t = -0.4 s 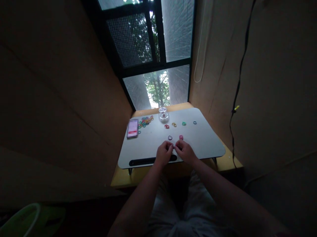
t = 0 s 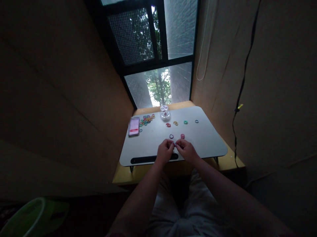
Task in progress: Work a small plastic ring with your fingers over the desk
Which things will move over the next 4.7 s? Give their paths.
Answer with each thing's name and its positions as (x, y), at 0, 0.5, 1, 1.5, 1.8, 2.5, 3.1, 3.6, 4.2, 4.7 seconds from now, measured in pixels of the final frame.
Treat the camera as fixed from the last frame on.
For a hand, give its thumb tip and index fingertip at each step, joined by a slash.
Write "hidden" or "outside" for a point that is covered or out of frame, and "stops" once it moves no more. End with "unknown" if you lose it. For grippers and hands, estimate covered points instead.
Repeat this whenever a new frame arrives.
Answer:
small blue plastic ring: (175, 144) (175, 145) (176, 145) (176, 146) (175, 144) (174, 143) (198, 121) stops
left hand: (174, 144)/(174, 145) (174, 145)/(174, 146) (175, 145)/(174, 147) (174, 145)/(174, 147) (174, 144)/(173, 146) (175, 143)/(174, 144) (174, 143)/(174, 144) (174, 144)/(174, 144) (151, 132)/(149, 128) (144, 128)/(145, 129)
right hand: (177, 146)/(177, 147) (177, 145)/(178, 148) (177, 146)/(178, 148) (177, 145)/(179, 148) (176, 145)/(177, 146) (175, 143)/(177, 145) (199, 122)/(198, 123) (197, 122)/(196, 120) (195, 133)/(196, 135) (195, 133)/(197, 136)

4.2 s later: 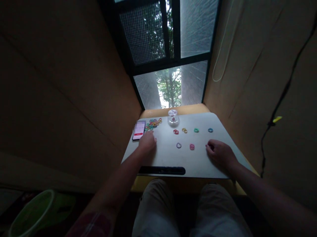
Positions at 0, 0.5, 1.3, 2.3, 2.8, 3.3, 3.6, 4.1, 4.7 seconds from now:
left hand: (156, 139)/(154, 134) (149, 134)/(150, 134) (185, 162)/(182, 163) (183, 160)/(181, 162) (183, 160)/(181, 162) (182, 162)/(181, 163) (184, 163)/(183, 165) (184, 165)/(186, 162) (184, 165)/(186, 160)
right hand: (208, 146)/(209, 148) (208, 146)/(211, 149) (186, 162)/(186, 159) (184, 160)/(188, 163) (184, 159)/(186, 162) (186, 162)/(188, 165) (186, 162)/(189, 166) (186, 162)/(189, 167) (185, 161)/(188, 169)

